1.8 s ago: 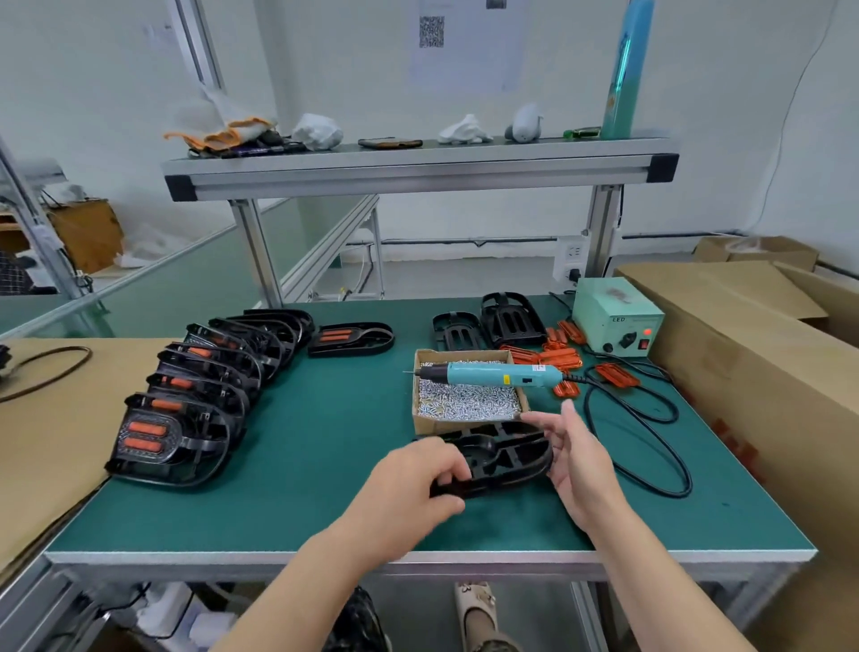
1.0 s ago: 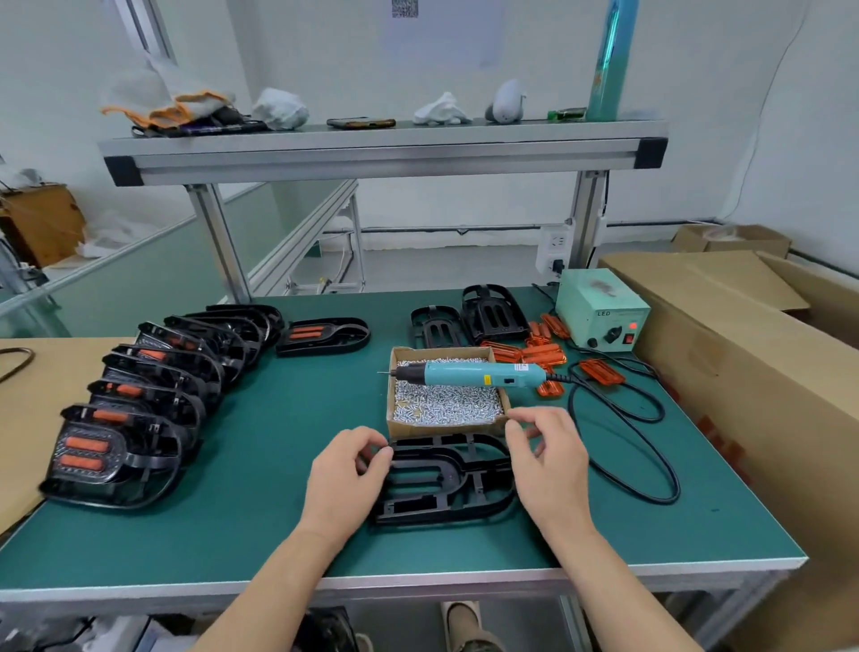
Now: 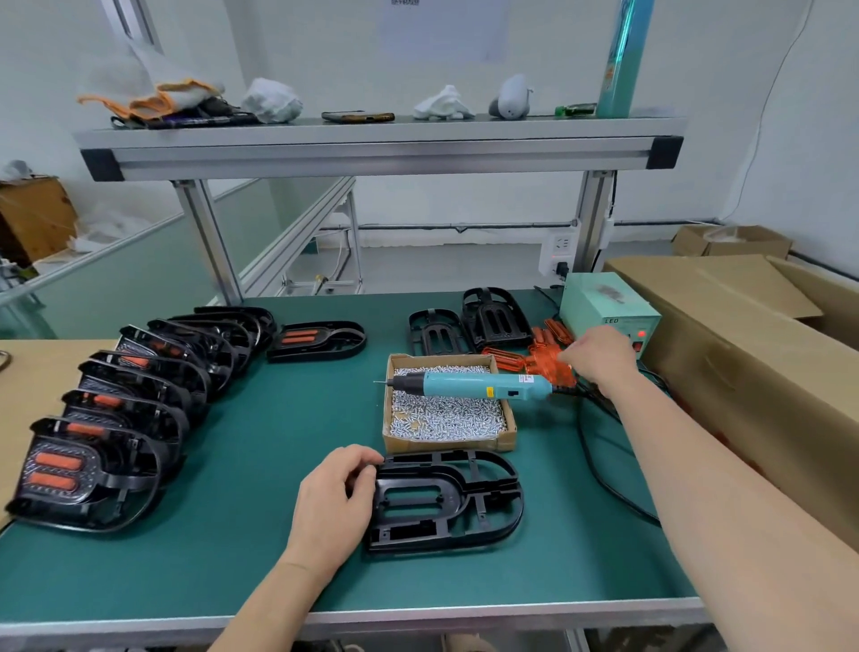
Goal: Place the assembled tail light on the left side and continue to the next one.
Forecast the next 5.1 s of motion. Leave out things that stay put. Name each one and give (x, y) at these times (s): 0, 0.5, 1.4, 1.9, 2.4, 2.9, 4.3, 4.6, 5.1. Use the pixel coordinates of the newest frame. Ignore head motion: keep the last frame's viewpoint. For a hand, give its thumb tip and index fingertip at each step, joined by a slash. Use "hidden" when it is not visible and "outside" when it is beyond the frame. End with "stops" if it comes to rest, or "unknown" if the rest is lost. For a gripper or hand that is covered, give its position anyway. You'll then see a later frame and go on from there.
orange lampshade: (550, 366) (503, 360) (417, 489) (418, 484) (412, 475) (413, 464) (415, 501) stops
left hand: (366, 470)/(383, 467) (378, 466)/(385, 465) (424, 491)/(409, 466) (429, 490)/(404, 464) (422, 481)/(401, 456) (400, 463)/(388, 441) (404, 483)/(401, 477) (422, 493)/(415, 512) (420, 493)/(413, 516)
right hand: (565, 358)/(574, 364) (508, 349)/(518, 358) (404, 465)/(418, 465) (405, 461)/(415, 459) (448, 426)/(451, 448) (437, 444)/(449, 455) (428, 473)/(453, 471) (448, 405)/(448, 410) (458, 349)/(455, 373)

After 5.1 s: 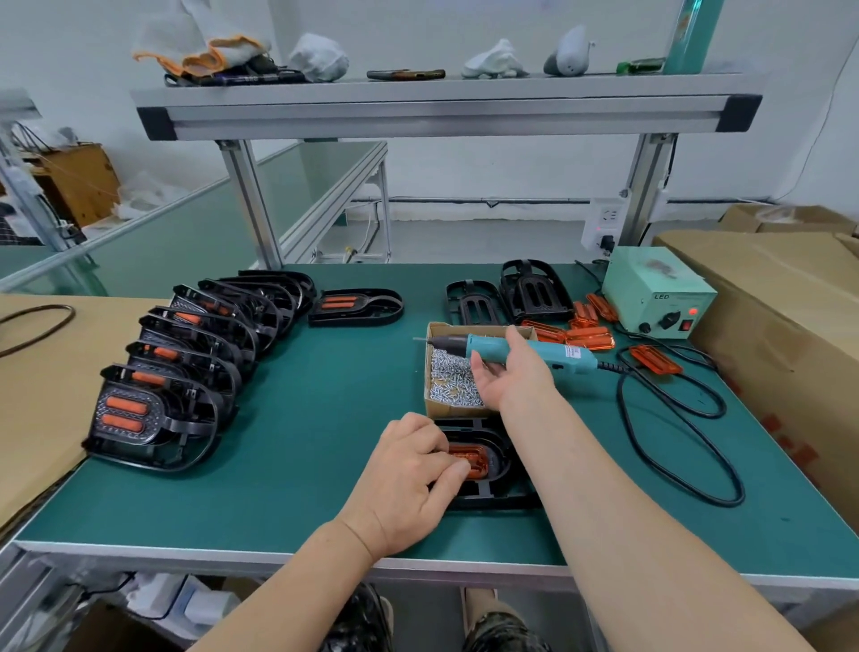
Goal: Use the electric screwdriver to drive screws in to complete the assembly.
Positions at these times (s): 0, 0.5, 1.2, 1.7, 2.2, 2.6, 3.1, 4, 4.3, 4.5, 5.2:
teal electric screwdriver: (514, 352) (568, 328) (591, 346) (595, 343) (586, 354) (588, 355) (588, 357) (571, 326) (552, 328) (550, 329) (511, 334)
small silver screw: hidden hidden hidden (462, 383) (471, 415) (471, 420) (469, 429) (488, 450) hidden hidden hidden
left hand: (463, 455)/(454, 477) (438, 384)/(439, 403) (477, 384)/(480, 388) (461, 384)/(465, 377) (470, 425)/(468, 414) (468, 434)/(466, 424) (463, 437)/(459, 396) (468, 463)/(480, 462) stops
right hand: (501, 318)/(496, 343) (552, 295)/(553, 312) (588, 303)/(583, 321) (587, 302)/(581, 319) (570, 309)/(572, 322) (570, 310)/(572, 325) (567, 318)/(572, 331) (527, 301)/(541, 316) (506, 308)/(517, 330) (506, 308)/(517, 330) (471, 325)/(484, 342)

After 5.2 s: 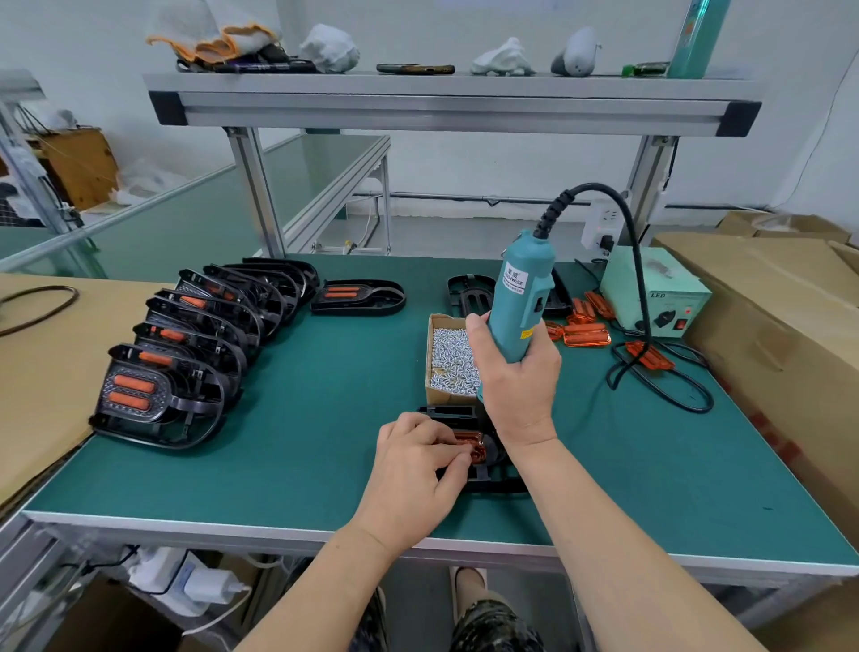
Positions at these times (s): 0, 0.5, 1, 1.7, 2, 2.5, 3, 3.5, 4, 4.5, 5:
teal electric screwdriver: (514, 323) (524, 322) (519, 325) (617, 367) (605, 367) (603, 366) (602, 368) (604, 367) (614, 336) (615, 318) (592, 325)
small silver screw: hidden hidden hidden hidden hidden hidden hidden (482, 360) (483, 411) (481, 413) (466, 424)
left hand: (465, 448)/(474, 451) (465, 448)/(473, 451) (465, 446)/(472, 451) (464, 447)/(476, 454) (464, 447)/(475, 449) (474, 365)/(479, 355) (485, 369)/(487, 376) (480, 365)/(477, 364) (480, 422)/(485, 411) (476, 421)/(481, 412) (460, 428)/(456, 375)
right hand: (475, 314)/(487, 331) (482, 316)/(495, 326) (476, 322)/(489, 334) (633, 331)/(601, 349) (619, 343)/(599, 349) (614, 343)/(595, 351) (616, 343)/(595, 351) (614, 338)/(596, 348) (598, 293)/(600, 304) (584, 279)/(594, 294) (554, 296)/(568, 309)

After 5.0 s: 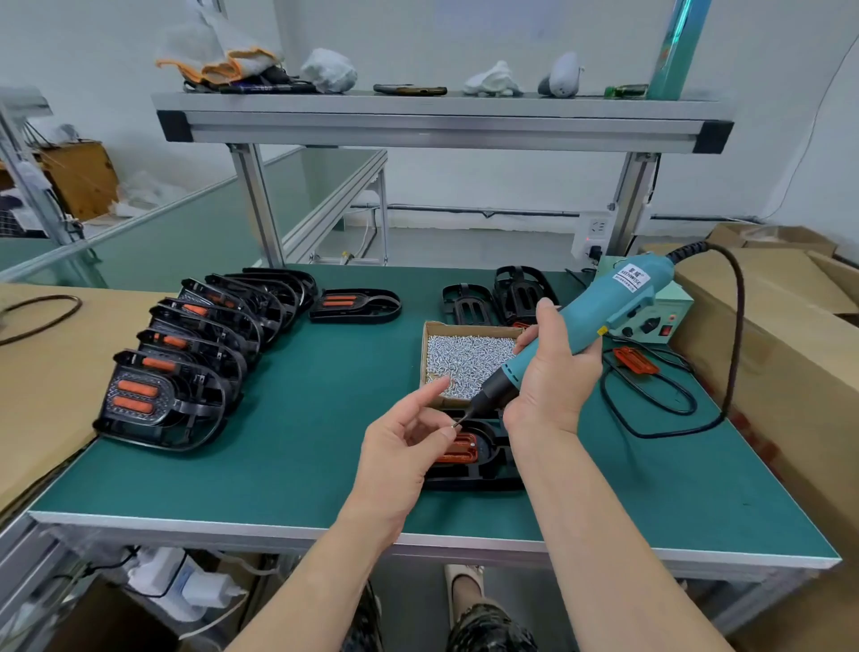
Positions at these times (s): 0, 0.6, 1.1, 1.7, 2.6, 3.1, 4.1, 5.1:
black plastic tail light base: (481, 453) (481, 453) (481, 453) (481, 453) (481, 453) (481, 453) (473, 448) (433, 372)
orange lampshade: (455, 448) (455, 448) (455, 448) (455, 448) (455, 448) (455, 448) (455, 448) (400, 369)
teal electric screwdriver: (574, 329) (495, 314) (473, 319) (459, 320) (463, 327) (529, 315) (511, 360) (511, 360)
small silver screw: (458, 423) (426, 431) hidden hidden hidden hidden hidden hidden
left hand: (452, 428)/(448, 378) (444, 481)/(415, 400) (442, 477)/(415, 404) (444, 475)/(416, 403) (444, 475)/(416, 405) (446, 475)/(417, 404) (440, 467)/(418, 407) (366, 401)/(372, 400)
right hand: (539, 302)/(553, 315) (459, 301)/(472, 308) (439, 313)/(450, 320) (422, 318)/(436, 326) (423, 321)/(433, 339) (531, 285)/(521, 303) (508, 369)/(506, 359) (479, 390)/(473, 399)

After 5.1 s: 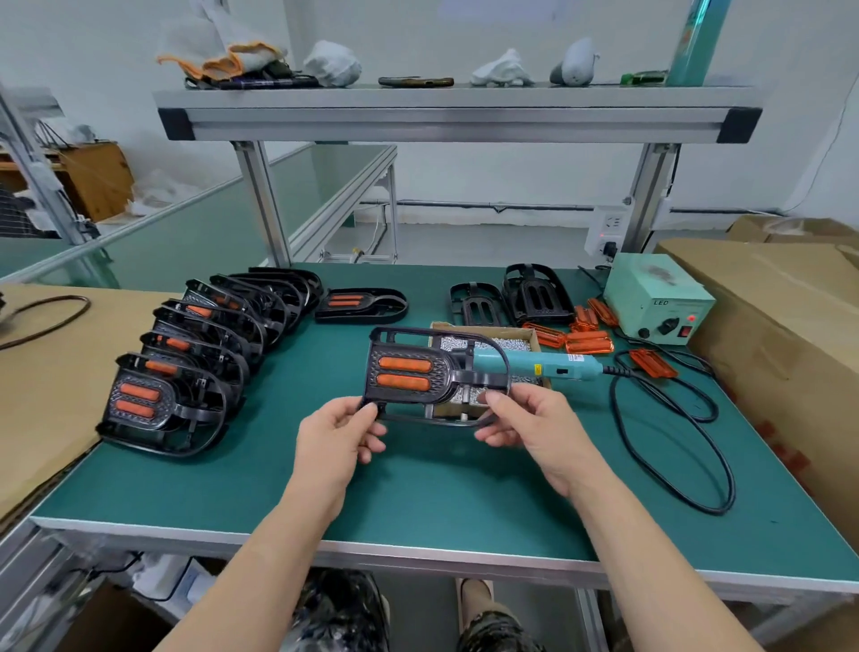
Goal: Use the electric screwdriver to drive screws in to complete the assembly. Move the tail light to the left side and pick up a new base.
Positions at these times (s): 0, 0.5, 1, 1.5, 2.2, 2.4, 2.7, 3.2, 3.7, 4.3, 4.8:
black plastic tail light base: (438, 376) (371, 307) stops
orange lampshade: (404, 374) (346, 306) stops
black plastic tail light base: (478, 304) (478, 304) (478, 304) (478, 304) (478, 304) (478, 304) (475, 301) (475, 298) (488, 263) (478, 281) (458, 392)
left hand: (369, 406)/(376, 405) (318, 336)/(319, 337) (316, 336)/(314, 330) (335, 315)/(317, 320) (487, 300)/(495, 308) (485, 305)/(489, 313) (492, 315)/(493, 311) (500, 317)/(494, 324) (499, 270)/(489, 256) (438, 267)/(444, 257) (404, 374)/(411, 369)
right hand: (486, 395)/(479, 405) (463, 408)/(474, 432) (467, 411)/(476, 431) (469, 412)/(476, 430) (469, 411)/(476, 432) (470, 411)/(477, 432) (468, 411)/(475, 432) (470, 413)/(476, 433) (470, 410)/(476, 431) (475, 410)/(479, 429) (487, 410)/(482, 419)

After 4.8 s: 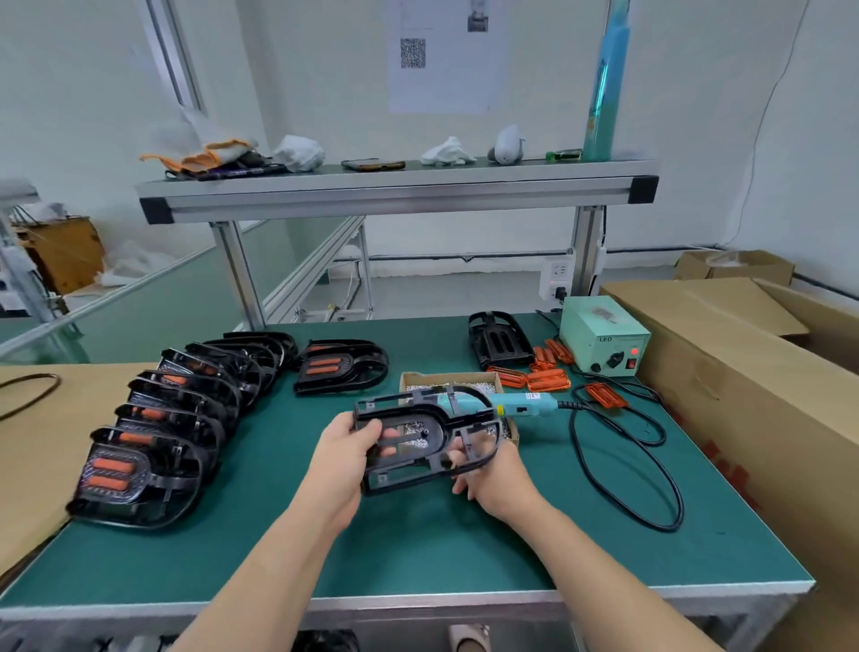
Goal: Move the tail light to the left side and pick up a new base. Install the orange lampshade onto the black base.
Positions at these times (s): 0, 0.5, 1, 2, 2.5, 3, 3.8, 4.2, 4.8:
black plastic tail light base: (428, 438) (443, 480) (459, 496) (456, 503) stops
orange lampshade: (605, 395) (605, 395) (605, 395) (594, 377) (588, 368) (526, 392) (464, 470) (445, 469) (428, 488)
left hand: (375, 425)/(382, 419) (390, 470)/(392, 455) (409, 464)/(397, 465) (403, 455)/(406, 461) (402, 454)/(406, 463) (404, 457)/(401, 455) (440, 482)/(444, 438) (428, 486)/(424, 447) (415, 497)/(409, 467)
right hand: (457, 453)/(452, 462) (519, 448)/(500, 445) (512, 464)/(515, 468) (596, 399)/(598, 391) (590, 382)/(595, 364) (520, 417)/(528, 367) (468, 491)/(471, 424) (456, 490)/(458, 425) (461, 470)/(453, 469)

